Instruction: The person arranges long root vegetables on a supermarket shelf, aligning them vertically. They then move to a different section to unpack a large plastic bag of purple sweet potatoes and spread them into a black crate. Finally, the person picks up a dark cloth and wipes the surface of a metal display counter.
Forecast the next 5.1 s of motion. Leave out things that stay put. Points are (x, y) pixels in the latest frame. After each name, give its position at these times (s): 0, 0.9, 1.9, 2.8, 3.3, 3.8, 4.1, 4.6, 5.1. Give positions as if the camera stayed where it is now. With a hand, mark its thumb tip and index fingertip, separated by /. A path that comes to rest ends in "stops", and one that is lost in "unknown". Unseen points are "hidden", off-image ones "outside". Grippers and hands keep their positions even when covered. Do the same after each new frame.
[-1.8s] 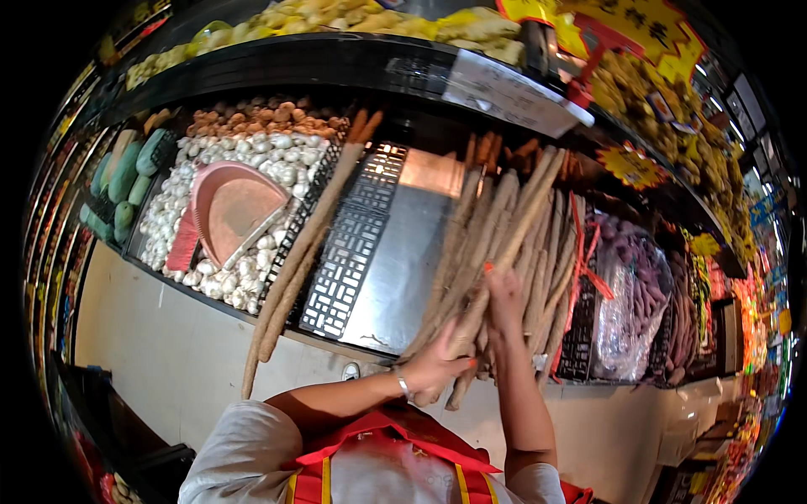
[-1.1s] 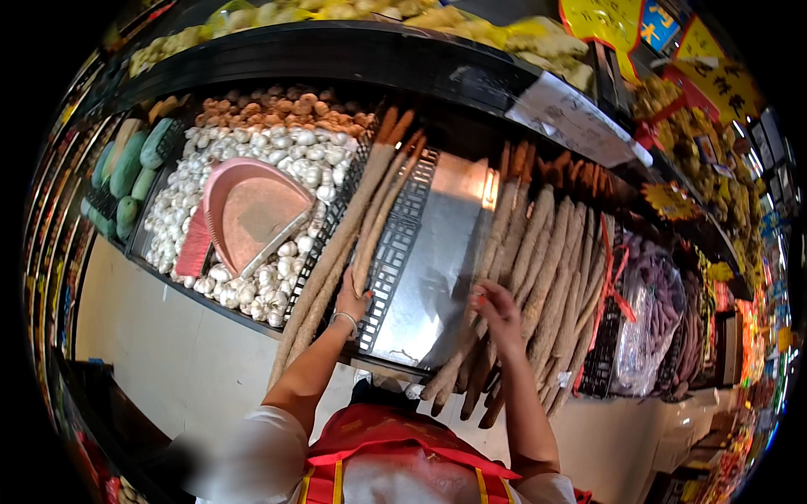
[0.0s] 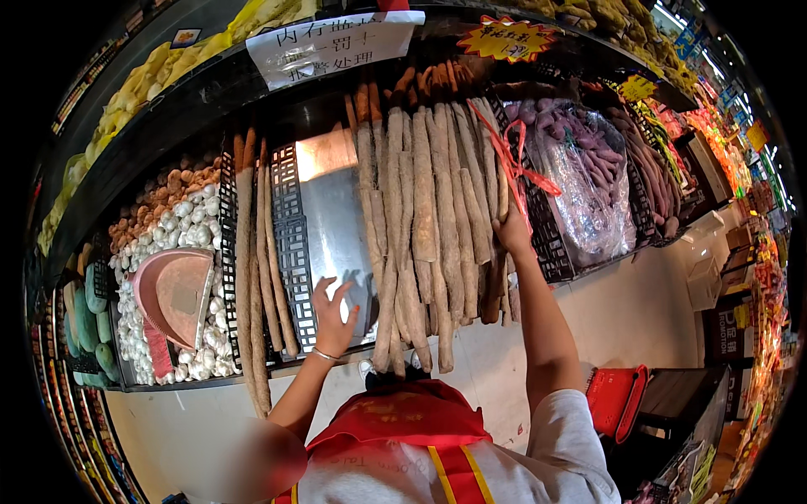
bunch of slender yams: (501, 202) (499, 202) (406, 229) (312, 237) (301, 257) (301, 255) (299, 261) (290, 263) (281, 251)
left hand: (354, 310)/(350, 285) (436, 325)/(444, 304) (390, 277)/(394, 250) (313, 328)/(298, 297) (320, 316)/(302, 295) (322, 328)/(298, 300) (293, 338)/(277, 321) (314, 355)/(297, 329) (302, 344)/(281, 322)
right hand: (494, 221)/(506, 211) (482, 228)/(492, 209) (431, 173)/(403, 175) (280, 228)/(289, 202) (293, 261)/(297, 246) (299, 272)/(303, 251) (310, 291)/(314, 282) (308, 310)/(310, 297) (515, 235)/(516, 225)

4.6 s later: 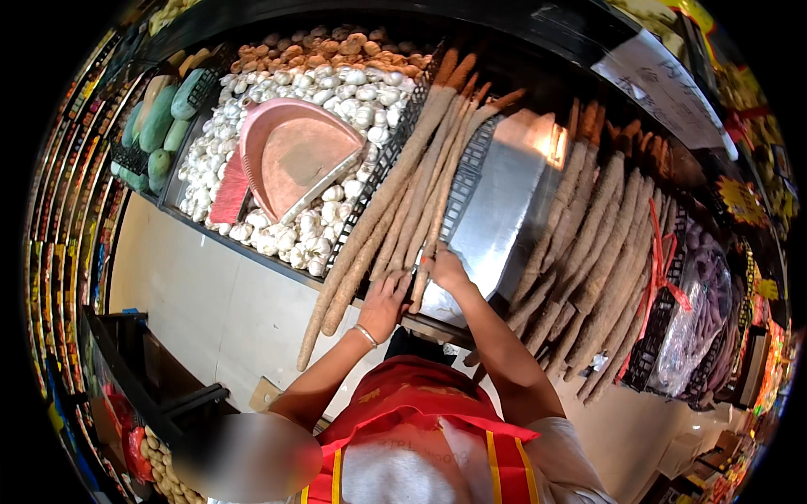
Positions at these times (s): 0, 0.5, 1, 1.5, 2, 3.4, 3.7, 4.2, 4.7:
bunch of slender yams: (431, 202) (430, 185) stops
pair of long thick yams: (380, 204) (380, 204) (395, 179) (396, 174) (380, 185) (390, 186) stops
left hand: (406, 306)/(410, 274) (394, 285)/(389, 252) (363, 260)/(358, 212) (372, 261)/(373, 215) (356, 263)/(343, 195) (434, 268)/(449, 242) (524, 322)/(547, 304) (626, 347)/(616, 342) (620, 335)/(618, 338)
right hand: (424, 258)/(431, 247) (638, 330)/(643, 323) (622, 328)/(640, 321) (386, 243)/(409, 223) (426, 231)/(436, 216) (597, 357)/(616, 350) (590, 368)/(624, 349) (610, 356)/(612, 339) (609, 357)/(613, 348)

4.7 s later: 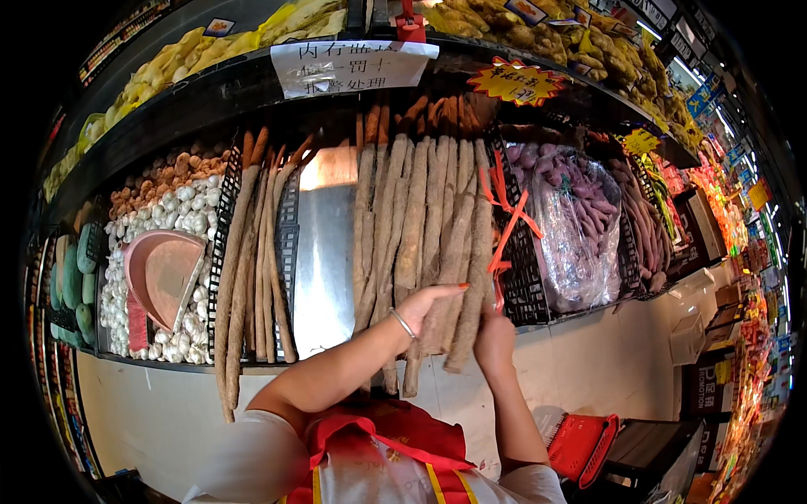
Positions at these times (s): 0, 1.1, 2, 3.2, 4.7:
pair of brown yams: (467, 258) (344, 265) (278, 264) (282, 250) (274, 246)
short thick cut yam: (411, 217) hidden hidden hidden (382, 219)
long thick yam: (431, 239) hidden hidden hidden (360, 250)
left hand: (465, 289)/(474, 294) (318, 384)/(317, 330) (285, 387)/(279, 352) (278, 334)/(265, 303) (384, 247)/(385, 236)
right hand: (482, 316)/(482, 306) (358, 229)/(356, 223) (268, 276)/(287, 256) (304, 294)/(314, 269) (381, 257)/(402, 237)

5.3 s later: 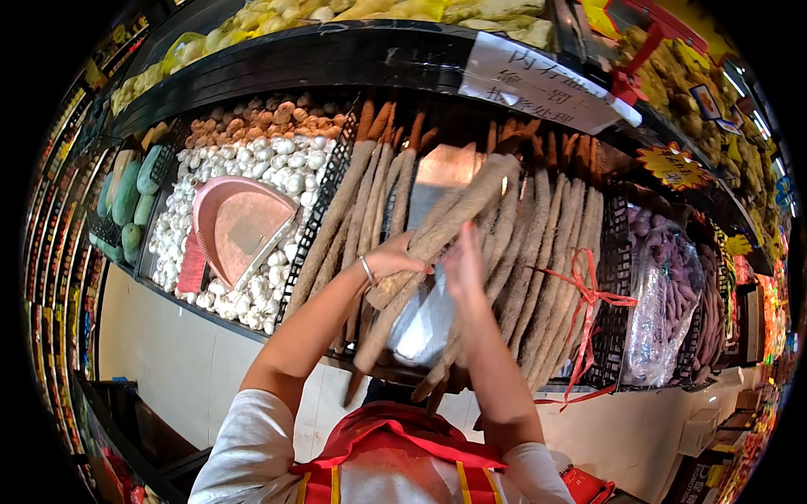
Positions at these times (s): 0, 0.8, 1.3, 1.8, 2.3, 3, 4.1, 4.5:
short thick cut yam: (435, 237) (460, 264) (459, 248) (446, 281) stops
long thick yam: (426, 262) (491, 284) (474, 271) (393, 234) (328, 266) (310, 277) (333, 253) (332, 268)
left hand: (426, 270)/(429, 238) (460, 300)/(447, 278) (450, 300)/(449, 301) (367, 337)/(356, 318) (311, 398)/(301, 378) (311, 327)/(305, 311) (314, 305)/(308, 292) (279, 301)/(279, 290)
right hand: (467, 223)/(467, 223) (507, 232)/(513, 229) (486, 232)/(494, 227) (383, 224)/(408, 211) (308, 295)/(318, 282) (315, 221)/(324, 213) (351, 192)/(361, 182) (359, 221)/(377, 197)

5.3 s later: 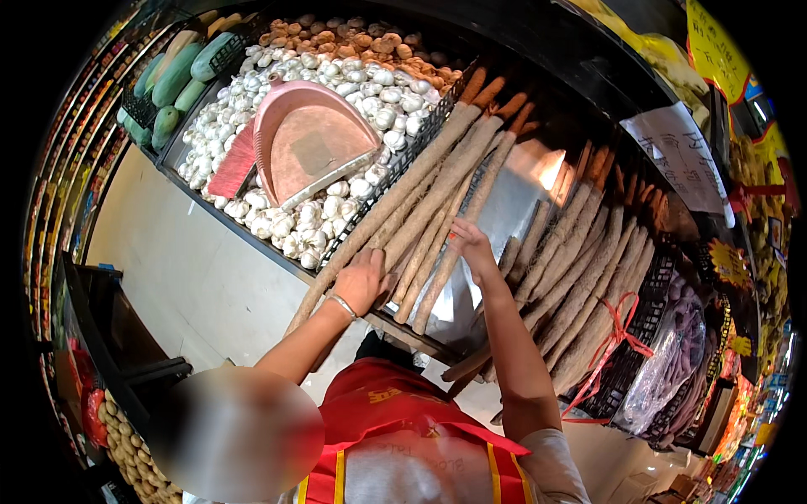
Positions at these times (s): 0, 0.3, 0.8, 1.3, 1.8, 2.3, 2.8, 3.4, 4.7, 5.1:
long thick yam: (431, 202) (451, 211) stops
short thin yam: hidden hidden hidden (581, 282) (559, 297) (522, 247) (503, 246) (503, 246) hidden hidden
medium knobbly yam: hidden hidden (600, 276) (600, 276) (600, 276) (600, 276) (600, 276) (583, 289) (502, 232) (501, 239)
pair of long slender yams: hidden hidden hidden hidden (588, 309) (588, 309) (590, 306) (598, 336) (590, 317) (505, 250)
left hand: (386, 275)/(377, 258) (390, 276)/(404, 247) (512, 309)/(518, 291) (576, 338)/(549, 305) (565, 318)/(549, 312) (504, 287)/(504, 275) (516, 330)/(517, 304) (538, 323)/(535, 301) (466, 294)/(461, 269) (509, 271)/(508, 253)
right hand: (454, 238)/(456, 220) (497, 272)/(501, 252) (563, 350)/(587, 346) (554, 345)/(590, 336) (565, 340)/(593, 342) (546, 344)/(592, 341) (551, 349)/(596, 339) (580, 359)/(590, 334) (546, 356)/(585, 332) (465, 309)/(511, 277)

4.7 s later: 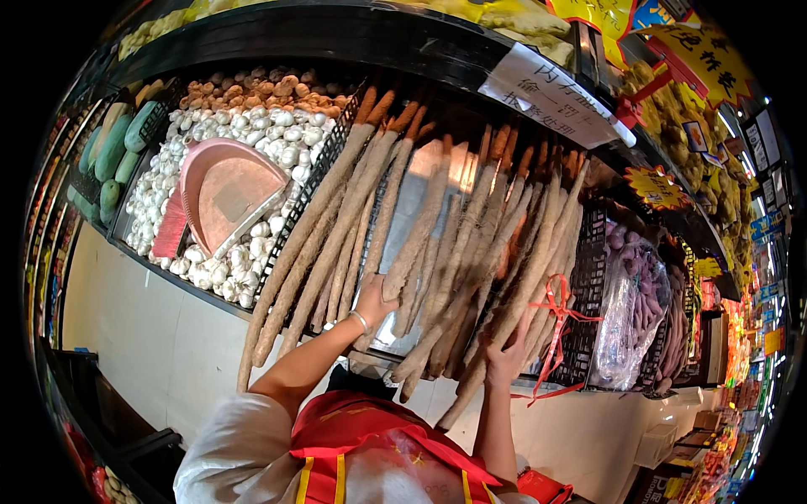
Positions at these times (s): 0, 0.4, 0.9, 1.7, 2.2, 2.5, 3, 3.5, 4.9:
pair of long slender yams: (523, 287) (418, 247) (330, 228) (323, 224) (348, 212) stops
bundle of long yams: (469, 252) (469, 252) (469, 252) (469, 252) (469, 252) (468, 261) (468, 263) (466, 258) (374, 251)
left hand: (397, 300)/(388, 277) (420, 264)/(420, 249) (340, 222)/(334, 210) (328, 230)/(324, 190) (386, 209)/(383, 190) (465, 292)/(442, 266) (465, 261)/(441, 248) (454, 272)/(443, 263) (356, 315)/(351, 266)
right hand: (484, 336)/(521, 303) (388, 309)/(427, 270) (351, 279)/(364, 261) (410, 338)/(407, 322) (485, 327)/(490, 313) (465, 311)/(494, 294) (450, 297)/(481, 293) (455, 295)/(474, 288) (332, 321)/(386, 299)

